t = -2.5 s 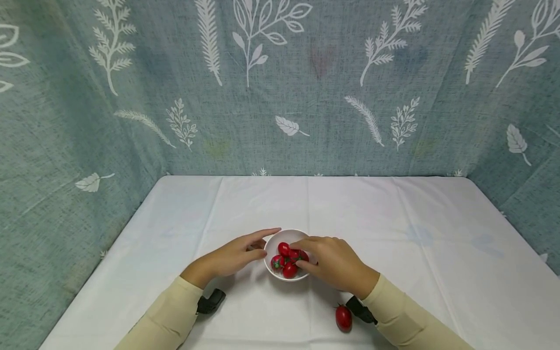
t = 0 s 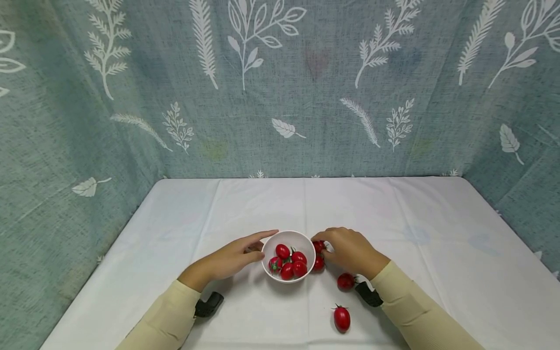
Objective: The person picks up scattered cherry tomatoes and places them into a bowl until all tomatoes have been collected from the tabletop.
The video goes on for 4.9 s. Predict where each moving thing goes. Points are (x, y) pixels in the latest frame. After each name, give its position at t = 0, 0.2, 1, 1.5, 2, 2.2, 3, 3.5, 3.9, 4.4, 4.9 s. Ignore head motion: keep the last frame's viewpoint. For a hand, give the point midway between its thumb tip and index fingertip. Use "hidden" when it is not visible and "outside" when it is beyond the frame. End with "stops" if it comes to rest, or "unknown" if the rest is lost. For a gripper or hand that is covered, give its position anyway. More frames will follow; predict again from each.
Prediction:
red cherry tomato: (318, 247) (319, 247) (319, 247) (319, 244) (319, 239) (318, 237) (304, 242) (301, 249) (300, 253) stops
right hand: (306, 248) (305, 249) (305, 250) (306, 247) (307, 242) (306, 239) (292, 245) (289, 251) (289, 256) (290, 256) (292, 252)

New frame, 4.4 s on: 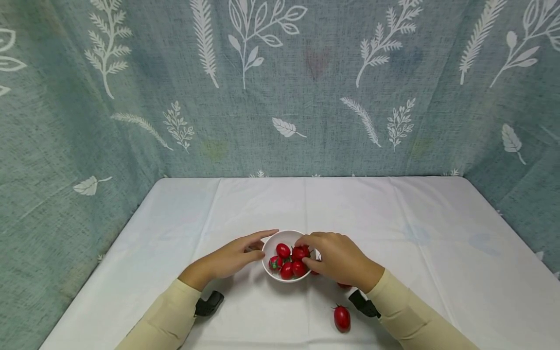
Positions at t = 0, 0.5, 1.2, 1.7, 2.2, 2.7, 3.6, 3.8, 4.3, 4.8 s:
red cherry tomato: (345, 284) (345, 284) (345, 284) (345, 284) (346, 281) (348, 282) (346, 276) (342, 272) (324, 263) (300, 259)
right hand: (289, 255) (292, 251) (316, 250) (331, 267) (333, 283) (334, 286) (332, 279) (328, 276) (310, 266) (287, 262)

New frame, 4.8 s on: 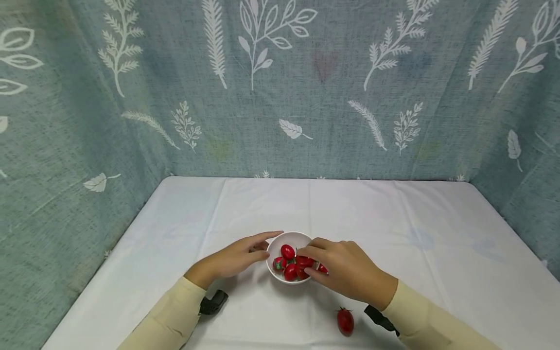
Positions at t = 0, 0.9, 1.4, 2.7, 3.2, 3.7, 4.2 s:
red cherry tomato: (304, 261) (293, 256) stops
right hand: (292, 263) (279, 259) (280, 258) (315, 257) (312, 267) (311, 271) (312, 272)

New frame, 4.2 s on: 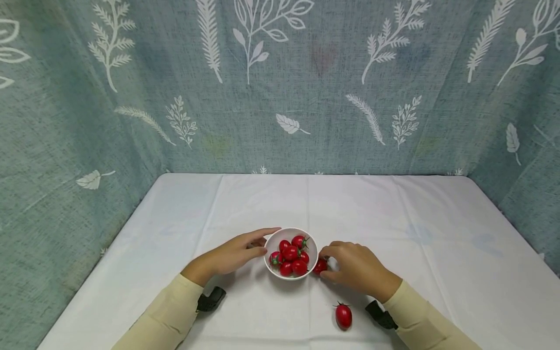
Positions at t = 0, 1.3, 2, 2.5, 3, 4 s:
red cherry tomato: (320, 266) (328, 252) (312, 247) (307, 254) stops
right hand: (309, 269) (317, 256) (302, 250) (298, 253) (314, 272) (325, 321)

